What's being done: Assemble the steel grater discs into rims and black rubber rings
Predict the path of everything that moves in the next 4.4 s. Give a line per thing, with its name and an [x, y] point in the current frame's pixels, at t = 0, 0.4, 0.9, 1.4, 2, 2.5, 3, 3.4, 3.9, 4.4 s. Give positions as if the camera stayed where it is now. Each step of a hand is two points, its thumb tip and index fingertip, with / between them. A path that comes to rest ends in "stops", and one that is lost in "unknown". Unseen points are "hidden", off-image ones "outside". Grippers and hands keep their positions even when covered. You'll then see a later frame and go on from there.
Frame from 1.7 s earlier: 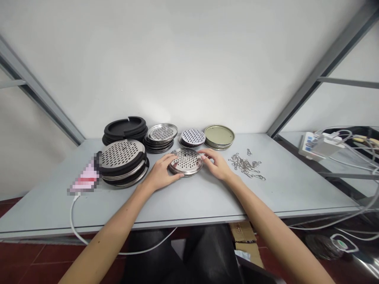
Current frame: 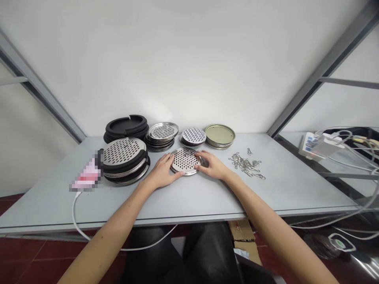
perforated steel disc with rim: [186, 161] [190, 163] [194, 164] [196, 160] [202, 160] stops
left hand: [183, 174]/[176, 154] [182, 174]/[179, 157] [184, 173]/[188, 168] [186, 177]/[190, 167] [181, 167]/[185, 163] [177, 152]/[178, 144] [150, 127]/[141, 123] [139, 134]/[138, 129] [143, 125]/[136, 119] [146, 127]/[140, 122]
right hand: [195, 166]/[194, 155] [202, 157]/[197, 155] [196, 163]/[197, 153] [193, 176]/[195, 150] [200, 167]/[202, 153] [201, 163]/[201, 153] stops

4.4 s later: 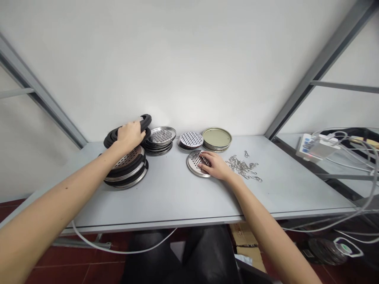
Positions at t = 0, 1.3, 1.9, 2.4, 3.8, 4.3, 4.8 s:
perforated steel disc with rim: [200, 163] [199, 163] [201, 162] [202, 161] [194, 164] [192, 165] [187, 166]
black round rubber holder: [131, 126] [179, 178] [176, 175] [175, 171] [179, 172] [177, 169] [177, 169]
left hand: [144, 132]/[139, 127] [169, 180]/[176, 176] [172, 178]/[172, 170] [166, 176]/[167, 165] [180, 190]/[185, 166] [178, 183]/[181, 164] [177, 183]/[178, 161]
right hand: [199, 164]/[198, 156] [199, 164]/[199, 156] [200, 162]/[200, 156] [200, 173]/[194, 160] [202, 158]/[200, 154] [202, 159]/[203, 154] [199, 161]/[197, 158]

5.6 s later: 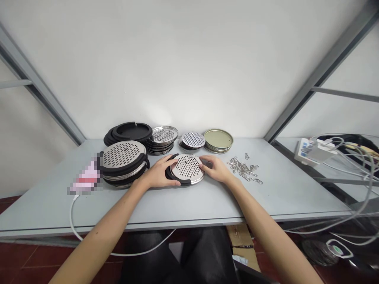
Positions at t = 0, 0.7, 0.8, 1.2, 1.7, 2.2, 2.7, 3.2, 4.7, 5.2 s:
right hand: [200, 165]/[196, 160] [197, 184]/[193, 157] [198, 185]/[193, 158] [196, 186]/[192, 157] [197, 185]/[195, 155] [197, 184]/[193, 158] [195, 184]/[192, 159] [196, 183]/[192, 159] [196, 181]/[194, 157] [197, 180]/[194, 157]

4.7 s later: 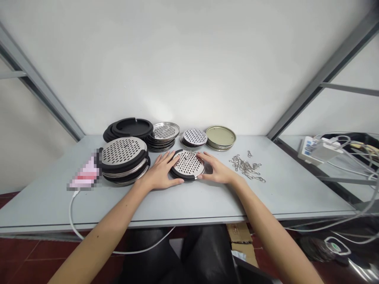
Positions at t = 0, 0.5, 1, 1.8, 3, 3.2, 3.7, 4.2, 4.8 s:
perforated steel disc with rim: [189, 163] [189, 164] [188, 164] [188, 159] [192, 152] [193, 153] [192, 158] [190, 160] [189, 157]
black round rubber holder: [185, 166] [185, 166] [185, 166] [187, 163] [191, 156] [192, 156] [190, 158] stops
left hand: [182, 182]/[180, 156] [182, 183]/[180, 157] [182, 183]/[181, 158] [183, 173]/[180, 157] [178, 161]/[178, 154] [176, 163]/[177, 150] [187, 172]/[188, 159] [184, 170]/[191, 162] [181, 166]/[185, 158]
right hand: [198, 178]/[196, 154] [199, 178]/[196, 154] [198, 178]/[196, 155] [200, 166]/[197, 154] [205, 157]/[203, 151] [206, 157]/[206, 150] [197, 166]/[195, 162] [194, 170]/[192, 165] [204, 160]/[201, 153]

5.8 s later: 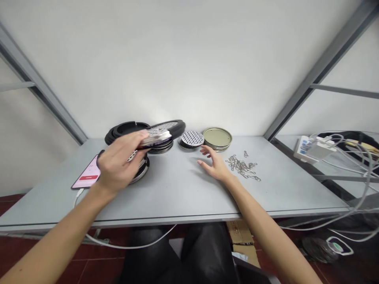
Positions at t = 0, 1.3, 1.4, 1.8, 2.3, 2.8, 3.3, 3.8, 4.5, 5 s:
perforated steel disc with rim: [159, 131] [117, 147] stops
black round rubber holder: [162, 132] [120, 149] stops
olive metal tray with blue underside: [216, 137] [216, 137] [216, 137] [216, 137] [216, 137] [217, 136] [219, 133] [198, 142] [182, 166] [186, 166]
left hand: [145, 149]/[148, 135] [129, 169]/[136, 166] [154, 173]/[162, 166] [183, 161]/[186, 157] [181, 163]/[184, 159] [185, 168]/[187, 162] [184, 166]/[186, 163] [169, 151]/[177, 148] [187, 177]/[184, 153] [187, 182]/[185, 158]
right hand: [198, 162]/[201, 146] [200, 159]/[198, 160] [200, 159]/[198, 159] [200, 159]/[197, 156] [209, 148]/[207, 143] [212, 144]/[210, 145] [221, 138]/[218, 138] [218, 138]/[213, 139] [193, 177]/[193, 177] [200, 151]/[200, 143]

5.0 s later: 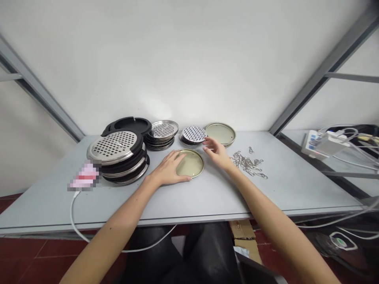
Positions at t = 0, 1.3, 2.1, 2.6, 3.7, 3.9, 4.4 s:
left hand: [190, 180]/[187, 155] [192, 178]/[189, 155] [192, 176]/[189, 156] [192, 175]/[189, 157] [191, 173]/[189, 158] stops
right hand: [203, 147]/[203, 139] [202, 146]/[200, 139] [206, 142]/[204, 136] stops

